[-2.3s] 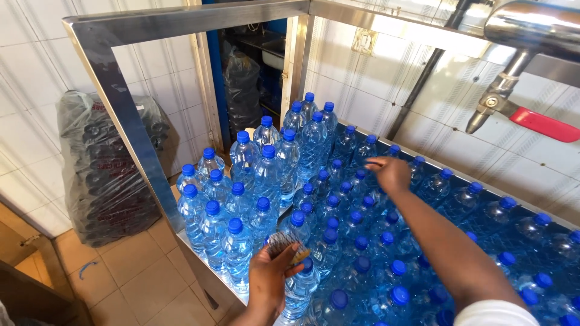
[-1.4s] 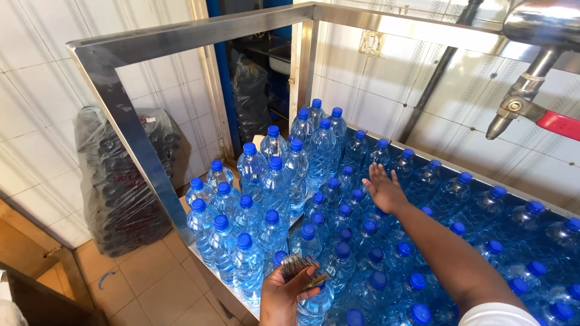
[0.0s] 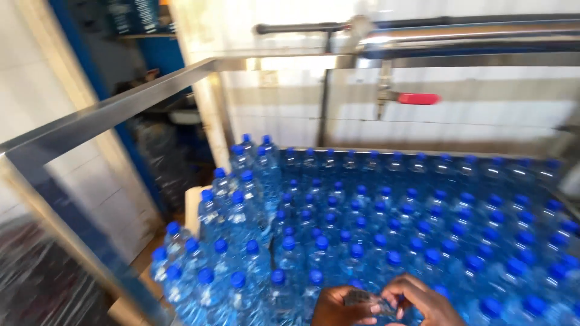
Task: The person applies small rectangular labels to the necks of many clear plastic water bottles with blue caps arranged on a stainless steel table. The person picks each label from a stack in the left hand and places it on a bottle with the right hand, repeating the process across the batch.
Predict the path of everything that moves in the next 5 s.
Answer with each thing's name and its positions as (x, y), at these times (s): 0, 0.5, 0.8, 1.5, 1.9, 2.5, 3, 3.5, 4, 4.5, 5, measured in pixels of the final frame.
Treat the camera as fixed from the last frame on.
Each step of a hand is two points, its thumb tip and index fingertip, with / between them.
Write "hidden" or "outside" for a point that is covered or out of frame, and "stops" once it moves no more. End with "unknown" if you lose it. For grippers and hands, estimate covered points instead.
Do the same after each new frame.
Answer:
stack of small labels: (361, 300) (418, 313) (457, 303) (335, 249) (335, 252) (328, 246) (336, 235) (332, 239) (328, 239) (331, 238) (338, 234)
small clear label: hidden (440, 323) (482, 321) (340, 226) (337, 226) hidden hidden hidden hidden hidden hidden
small clear label: hidden hidden hidden hidden hidden hidden hidden (349, 238) (356, 219) hidden hidden
left hand: (378, 303)/(377, 300) (442, 322)/(438, 316) (476, 309)/(476, 305) (339, 243)/(335, 241) (338, 247)/(334, 244) (330, 247)/(326, 244) (347, 232)/(343, 230) (345, 236)/(339, 235) (339, 236)/(332, 236) (336, 238)/(333, 236) (349, 234)/(343, 231)
right hand: (380, 320)/(377, 297) (447, 324)/(441, 316) outside/(480, 314) (340, 231)/(335, 228) (337, 235)/(337, 229) (364, 249)/(341, 238) (347, 231)/(345, 226) (364, 233)/(353, 232) (355, 225)/(351, 223) (366, 240)/(352, 219) (350, 231)/(348, 230)

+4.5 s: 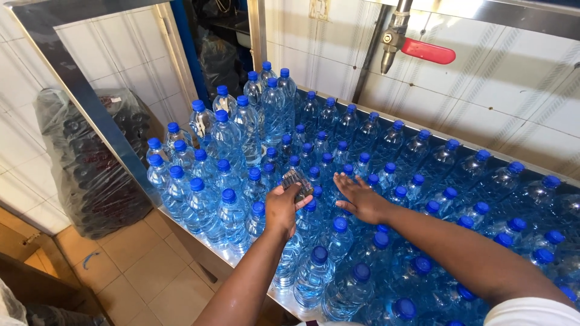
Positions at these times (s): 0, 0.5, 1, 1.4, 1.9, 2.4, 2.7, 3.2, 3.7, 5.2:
small clear label: hidden hidden (317, 184) (364, 162) (354, 161) hidden hidden hidden hidden hidden
left hand: (300, 183)/(301, 182) (312, 183)/(310, 180) stops
right hand: (335, 199)/(333, 176) (318, 182)/(316, 182) (321, 182)/(317, 174) (361, 163)/(357, 158) (350, 163)/(350, 159) (344, 164)/(342, 147) (311, 186)/(312, 181) (311, 185)/(313, 180) (329, 178)/(317, 170) (313, 188)/(313, 169)

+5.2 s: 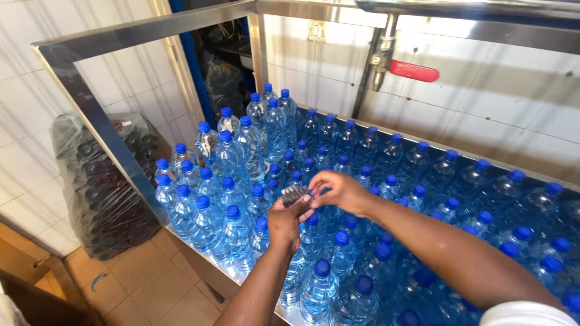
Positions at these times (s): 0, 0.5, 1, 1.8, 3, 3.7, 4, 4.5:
stack of small labels: (294, 195) (298, 197) (312, 203) (311, 206) (326, 213) (319, 211) stops
small clear label: hidden (315, 197) (329, 218) hidden hidden hidden hidden hidden
small clear label: hidden hidden hidden hidden (343, 214) (381, 203) (380, 209) hidden
left hand: (308, 197)/(304, 194) (308, 202)/(305, 199) (318, 212)/(317, 210) (319, 208)/(317, 206) (342, 218)/(337, 214) (328, 214)/(324, 211) stops
right hand: (312, 203)/(312, 184) (317, 198)/(316, 193) (340, 212)/(327, 214) (354, 218)/(345, 214) (346, 211)/(342, 207) (384, 206)/(376, 202) (380, 214)/(375, 207) (377, 230)/(366, 207)

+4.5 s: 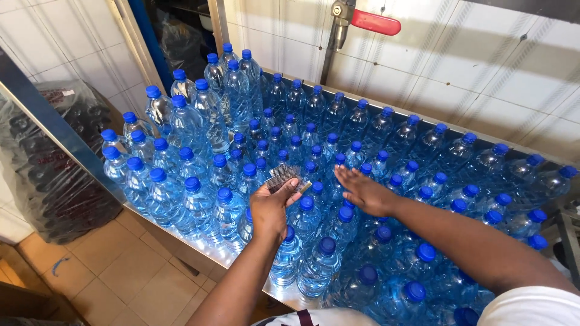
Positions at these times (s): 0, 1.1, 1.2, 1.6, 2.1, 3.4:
stack of small labels: (286, 178) (317, 300) (317, 308) (298, 306) (299, 263) (287, 231)
small clear label: hidden hidden hidden outside (375, 237) hidden
left hand: (295, 181)/(291, 177) (329, 323)/(331, 317) outside/(328, 318) (310, 320)/(299, 324) (309, 270)/(312, 265) (296, 231)/(291, 228)
right hand: (344, 193)/(334, 171) (333, 322)/(336, 321) outside/(336, 325) outside (378, 239)/(370, 226) (324, 169)/(325, 159)

